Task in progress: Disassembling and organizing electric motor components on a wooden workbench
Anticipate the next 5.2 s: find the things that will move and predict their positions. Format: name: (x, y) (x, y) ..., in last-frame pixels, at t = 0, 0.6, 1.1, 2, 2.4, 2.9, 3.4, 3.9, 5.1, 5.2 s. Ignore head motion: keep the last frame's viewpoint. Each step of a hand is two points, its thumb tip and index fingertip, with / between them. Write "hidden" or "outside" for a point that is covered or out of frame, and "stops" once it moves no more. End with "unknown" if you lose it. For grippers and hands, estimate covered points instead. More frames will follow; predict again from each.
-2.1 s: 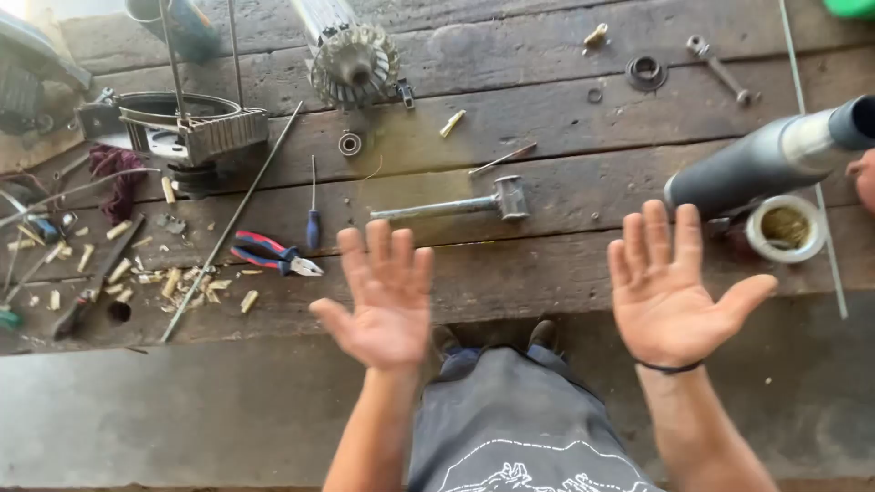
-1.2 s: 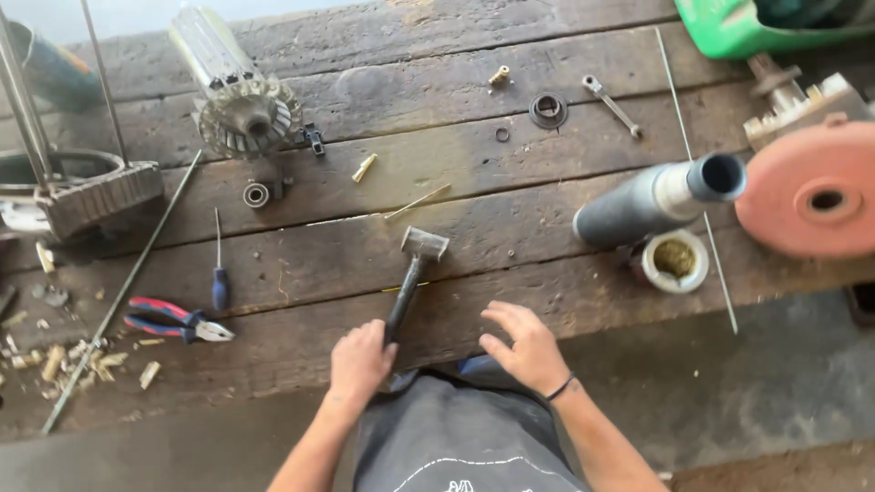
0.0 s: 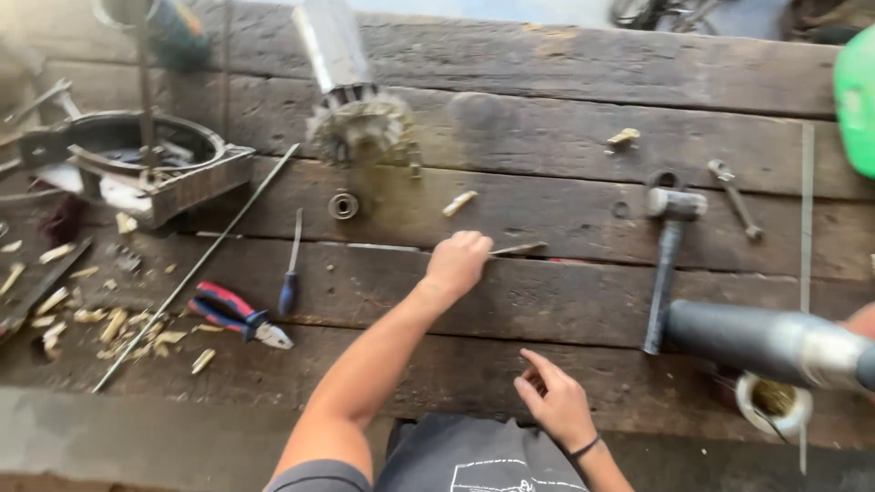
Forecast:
metal hammer: (667, 253) (667, 253) (667, 253) (667, 253) (667, 253) (667, 253) (667, 253) (667, 253) (721, 197) (740, 198)
short thin metal punch: (509, 250) (543, 364) stops
small black rectangular part: (416, 161) (416, 161) (417, 159) (404, 152) (512, 206) (596, 215) (769, 128) stops
black plastic part with pin: (372, 202) (372, 202) (396, 200) (407, 251) (460, 240) (610, 228) (803, 142) stops
small brass fitting: (623, 138) (623, 138) (623, 138) (623, 138) (623, 138) (623, 138) (623, 138) (713, 128) (752, 125) (752, 125)
dark round metal collar: (666, 186) (666, 186) (666, 186) (666, 186) (666, 186) (666, 186) (666, 186) (666, 186) (715, 123) (721, 124)
left hand: (481, 254)/(480, 255) (431, 255)/(427, 250) (380, 212)/(386, 182) (392, 238)/(406, 237) (453, 223)/(463, 211) (623, 210)/(615, 194) (769, 138)/(772, 89) (728, 134)/(709, 133) (737, 156)/(720, 137) (748, 156)/(728, 138)
right hand: (522, 379)/(524, 352) (424, 192)/(433, 140) (421, 173)/(421, 152) (396, 164)/(423, 149) (494, 205)/(501, 203) (634, 278)/(641, 253) (622, 350)/(610, 345) (605, 348)/(592, 347) (613, 359)/(599, 358) (613, 359)/(600, 358)

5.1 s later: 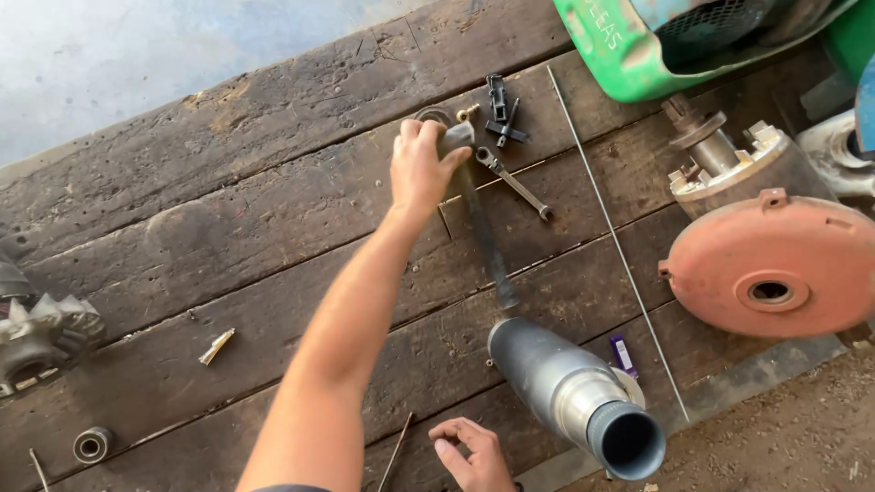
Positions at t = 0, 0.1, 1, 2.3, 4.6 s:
metal hammer: (473, 205) (492, 196) (511, 219) hidden hidden
left hand: (469, 151)/(444, 137) (481, 145)/(454, 132) (213, 372)/(203, 355) outside outside
right hand: (440, 437)/(432, 437) (439, 440)/(431, 439) (405, 479)/(400, 470) outside outside

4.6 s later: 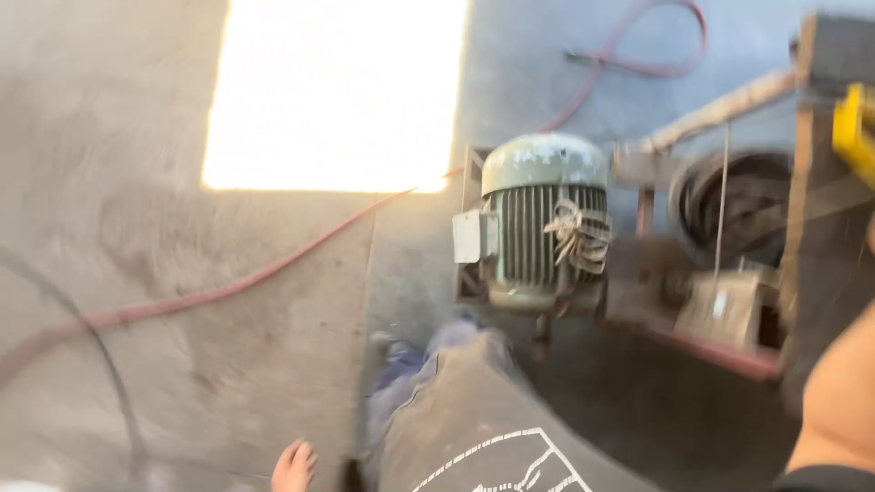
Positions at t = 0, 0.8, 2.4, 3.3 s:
red air hose: (588, 89) (588, 89) outside outside
left hand: (308, 440)/(307, 432) outside outside outside
right hand: (825, 82)/(803, 96) outside outside outside

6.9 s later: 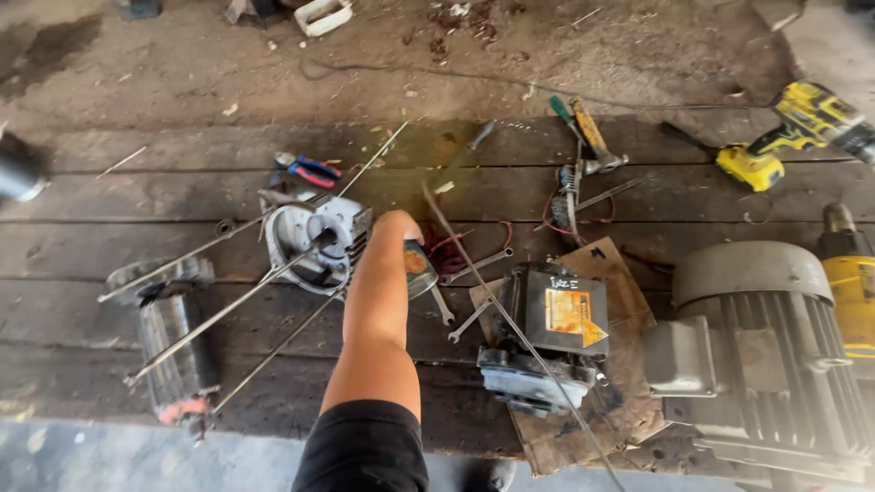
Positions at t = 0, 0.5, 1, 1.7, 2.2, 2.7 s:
long metal air blow wand: hidden hidden (486, 303) (446, 360) (417, 403) (452, 443)
blue tin can with brush: (414, 268) (370, 359) outside hidden hidden outside
maroon rag: (446, 253) (446, 253) (446, 253) (446, 253) (446, 253) (468, 204)
left hand: (428, 250)/(409, 234) (402, 367)/(408, 339) outside/(122, 479) unknown

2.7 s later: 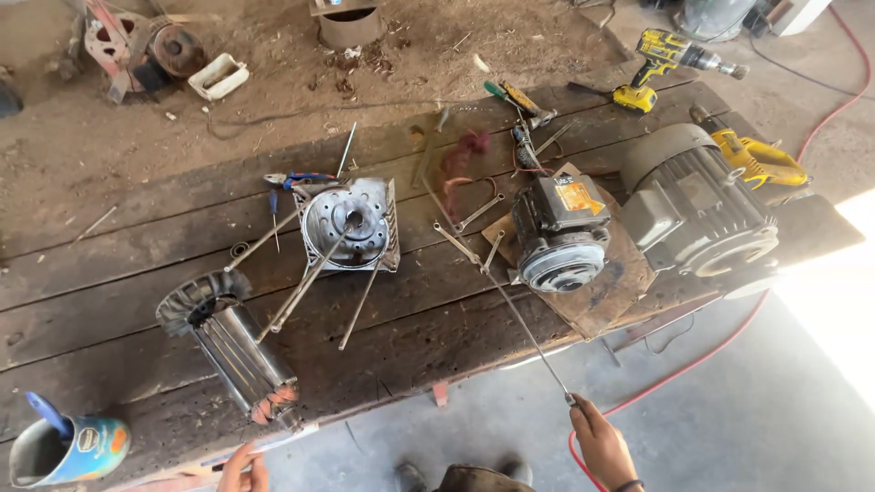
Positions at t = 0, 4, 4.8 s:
long metal air blow wand: (526, 332) hidden outside
red air hose: (684, 372) hidden (823, 487)
left hand: (261, 457)/(255, 445) outside (516, 467)/(512, 464)

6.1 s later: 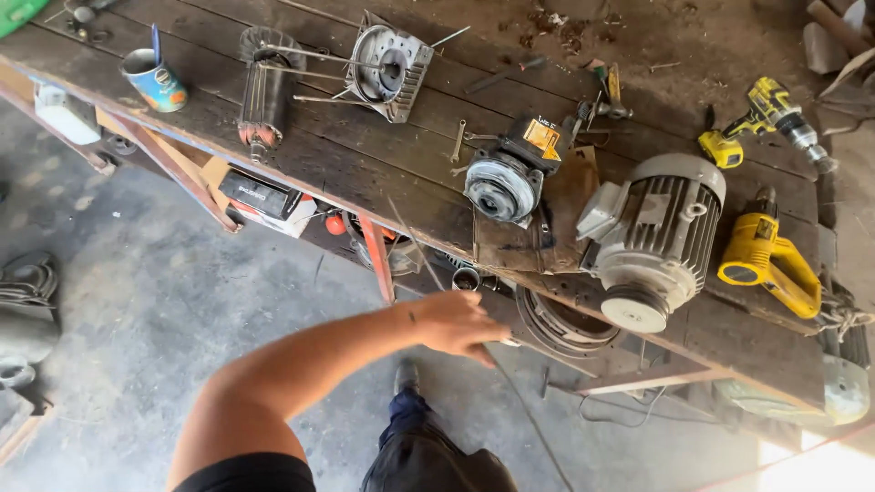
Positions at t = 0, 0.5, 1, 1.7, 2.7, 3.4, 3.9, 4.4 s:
long metal air blow wand: (485, 348) (484, 372) (380, 298) (457, 180) (443, 64) (443, 64) hidden hidden
motor end housing with long bolts: (388, 68) (388, 68) (388, 68) (388, 68) (388, 68) (385, 62) outside outside
left hand: (490, 371)/(481, 347) (499, 397)/(475, 373) (409, 337)/(399, 327) (312, 249)/(322, 250) (241, 42)/(266, 56) (244, 39)/(270, 54) outside/(117, 14) outside

